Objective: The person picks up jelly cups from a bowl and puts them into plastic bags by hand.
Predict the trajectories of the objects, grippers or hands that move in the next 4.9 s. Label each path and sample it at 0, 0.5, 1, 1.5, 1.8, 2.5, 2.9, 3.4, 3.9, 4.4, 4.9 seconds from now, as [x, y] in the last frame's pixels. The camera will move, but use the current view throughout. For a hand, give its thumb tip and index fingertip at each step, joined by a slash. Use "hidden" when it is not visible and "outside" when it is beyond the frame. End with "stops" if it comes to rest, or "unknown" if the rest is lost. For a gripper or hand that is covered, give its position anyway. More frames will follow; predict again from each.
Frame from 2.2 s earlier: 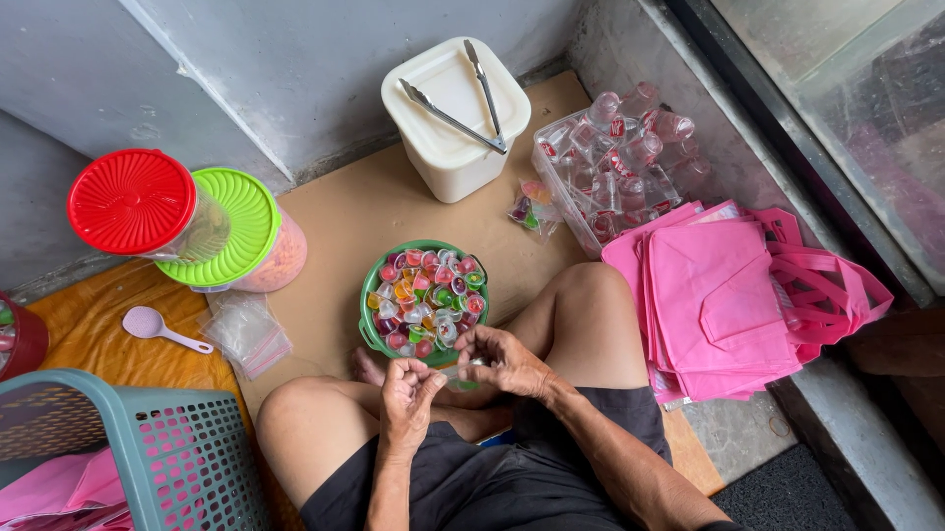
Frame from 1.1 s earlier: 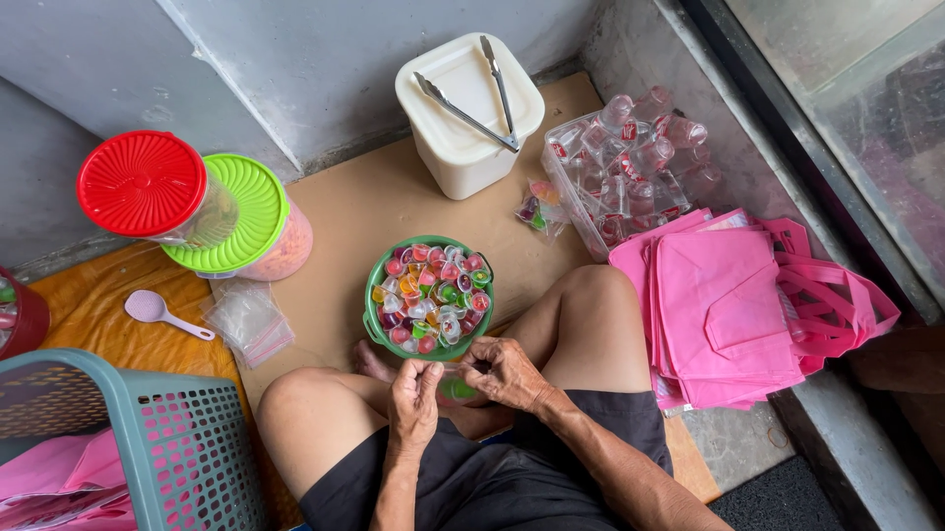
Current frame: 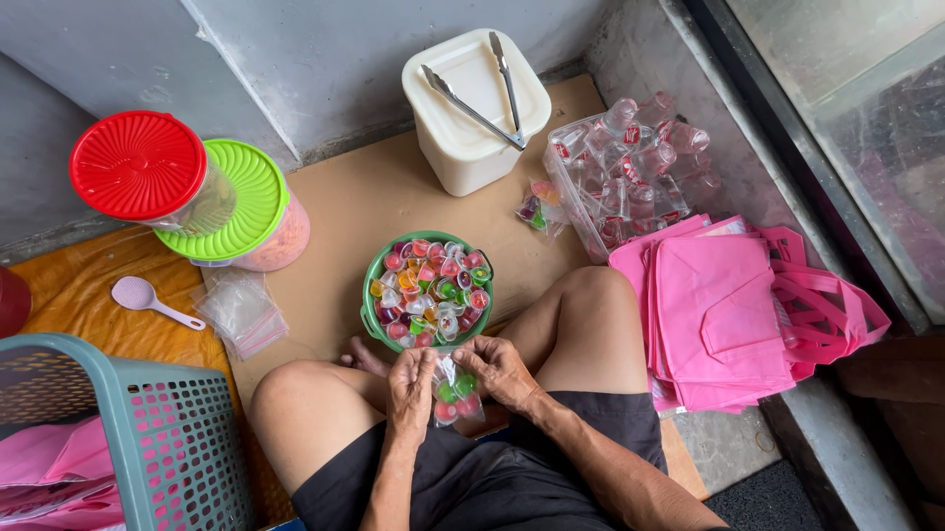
left hand: [430, 351]/[437, 362] [446, 360]/[450, 355] [449, 362]/[453, 359] [450, 362]/[455, 357] [451, 362]/[455, 357] [451, 365]/[454, 364] [447, 363]/[453, 363] [453, 364]/[453, 366] [439, 359]/[441, 361] [430, 352]/[436, 362] [430, 350]/[446, 352]
right hand: [455, 353]/[460, 365] [454, 361]/[452, 356] [455, 359]/[454, 357] [458, 357]/[460, 358] [457, 356]/[460, 360] [462, 358]/[463, 361] [464, 354]/[465, 363] [463, 358]/[465, 367] [467, 351]/[471, 359] [469, 344]/[481, 357] [465, 380]/[461, 356]

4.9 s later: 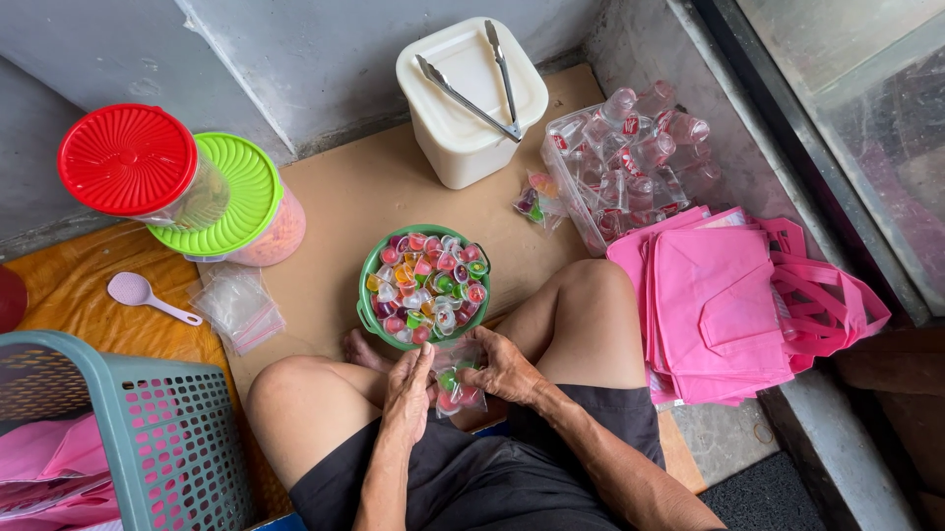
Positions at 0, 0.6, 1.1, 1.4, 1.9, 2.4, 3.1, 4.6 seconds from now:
clear bag of red and green jelly cups: [456, 383] [447, 365] [446, 364] [448, 368] [451, 365] [461, 339] [516, 218] [502, 223]
left hand: [426, 344]/[443, 347] [441, 369]/[441, 357] [451, 366]/[432, 342] [457, 377]/[434, 345] [456, 372]/[433, 337] [429, 357]/[415, 331] [347, 386]/[328, 371] [258, 449]/[255, 442]
right hand: [462, 374]/[457, 350] [462, 373]/[448, 347] [455, 358]/[445, 340] [454, 364]/[452, 347] [465, 327]/[458, 350] [473, 325]/[478, 317] [523, 221]/[532, 222] [487, 355]/[480, 325]

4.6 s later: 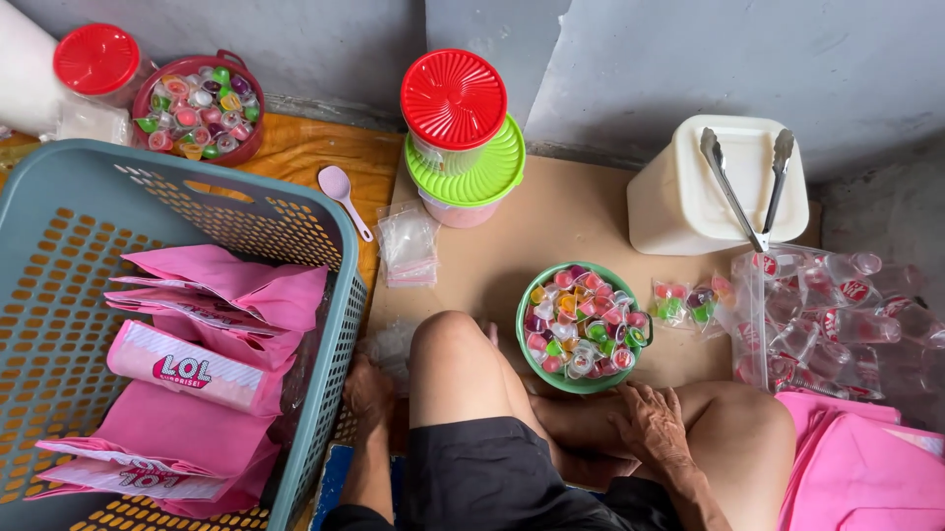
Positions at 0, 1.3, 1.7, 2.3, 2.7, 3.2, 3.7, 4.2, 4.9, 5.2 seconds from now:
small clear plastic bag: [388, 348] [609, 412] [603, 428] [626, 398] [556, 395] [546, 366] [541, 365] [540, 350] [525, 345] [537, 350]
purple jelly cup: [635, 334] [635, 334] [635, 334] [635, 334] [635, 334] [636, 337] [570, 383] [560, 352] [550, 348] [562, 352]
purple jelly cup: [546, 324] [546, 324] [546, 324] [546, 324] [546, 324] [546, 324] [546, 324] [546, 324] [577, 339] [592, 346]
left hand: [368, 373]/[368, 365] [611, 447]/[597, 432] [580, 427]/[575, 423] [601, 424]/[590, 424] [572, 382]/[557, 366] [560, 348]/[532, 329] [552, 344]/[521, 328] [562, 348]/[551, 332] [533, 340]/[537, 332] [549, 343]/[543, 333]
right hand: [612, 419]/[619, 387] [622, 429]/[610, 440] [604, 431]/[610, 454] [653, 407]/[632, 406] [614, 404]/[611, 377] [639, 338]/[639, 351] [577, 384]/[580, 401] [565, 359]/[576, 373] [549, 331]/[546, 328] [592, 355]/[598, 344]

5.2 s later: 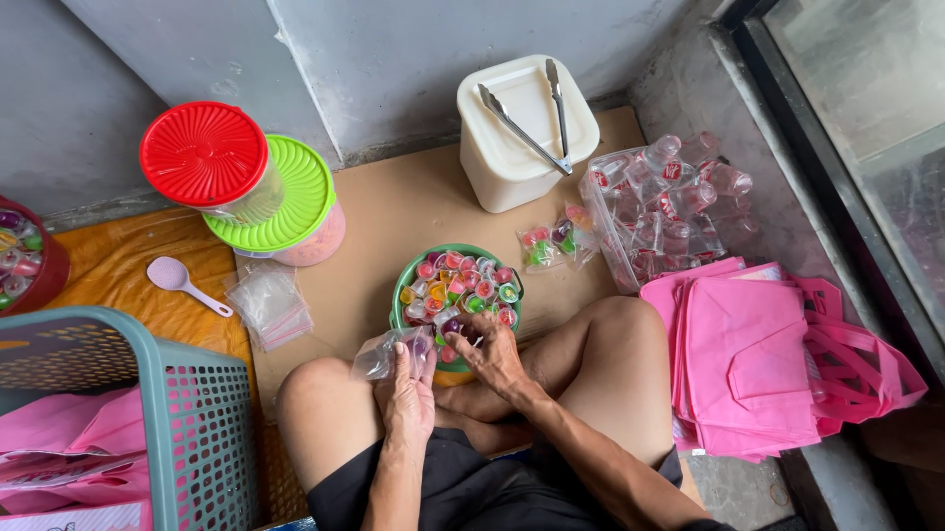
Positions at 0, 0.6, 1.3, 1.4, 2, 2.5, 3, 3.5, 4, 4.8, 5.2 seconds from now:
small clear plastic bag: [396, 354] [430, 364] [448, 365] [451, 369] [460, 364] [464, 365] [461, 364] [455, 369] [431, 362] [439, 362] [438, 356]
purple jelly cup: [419, 345] [441, 356] [446, 357] [446, 356] [448, 352] [448, 352] [442, 350] [433, 357] [409, 362] [421, 354] [423, 351]
purple jelly cup: [452, 326] [460, 370] [469, 377] [471, 380] [458, 376] [455, 373] [452, 370] hidden hidden [424, 368] [427, 363]
green jelly cup: [474, 304] [474, 304] [474, 304] [474, 304] [474, 304] [474, 304] [474, 304] [474, 304] [474, 304] [466, 355] [452, 350]
left hand: [399, 344]/[400, 335] [438, 358]/[456, 344] [462, 376]/[453, 342] [468, 381]/[458, 344] [449, 366]/[468, 344] [465, 370]/[479, 349] [441, 363]/[448, 346] [445, 367]/[443, 348] [441, 370]/[401, 339] [448, 358]/[385, 343] [452, 360]/[389, 336]
right hand: [448, 336]/[454, 321] [459, 368]/[454, 362] [489, 388]/[458, 361] [495, 392]/[459, 355] [490, 385]/[461, 369] [487, 392]/[461, 354] [489, 390]/[457, 369] [495, 379]/[479, 379] [508, 318]/[508, 316] [478, 350]/[486, 357] [465, 344]/[472, 351]

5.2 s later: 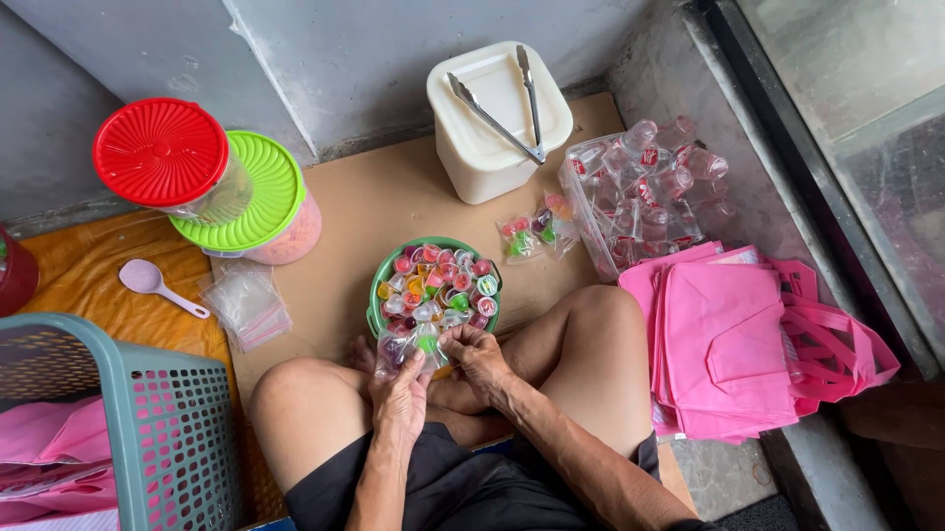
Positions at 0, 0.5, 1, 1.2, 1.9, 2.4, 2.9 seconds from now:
green jelly cup: [459, 301] [459, 301] [459, 301] [459, 301] [456, 315] [446, 350] [439, 354]
left hand: [423, 354]/[361, 332] [428, 356]/[372, 325] [425, 355]/[364, 327] [419, 354]/[362, 328] [415, 350]/[365, 326] [424, 352]/[360, 331] [427, 356]/[385, 322]
right hand: [438, 338]/[446, 344] [445, 339]/[452, 344] [452, 359]/[425, 352] [459, 315]/[457, 315] [458, 321]/[452, 306] [439, 355]/[441, 347] [436, 364]/[432, 340]

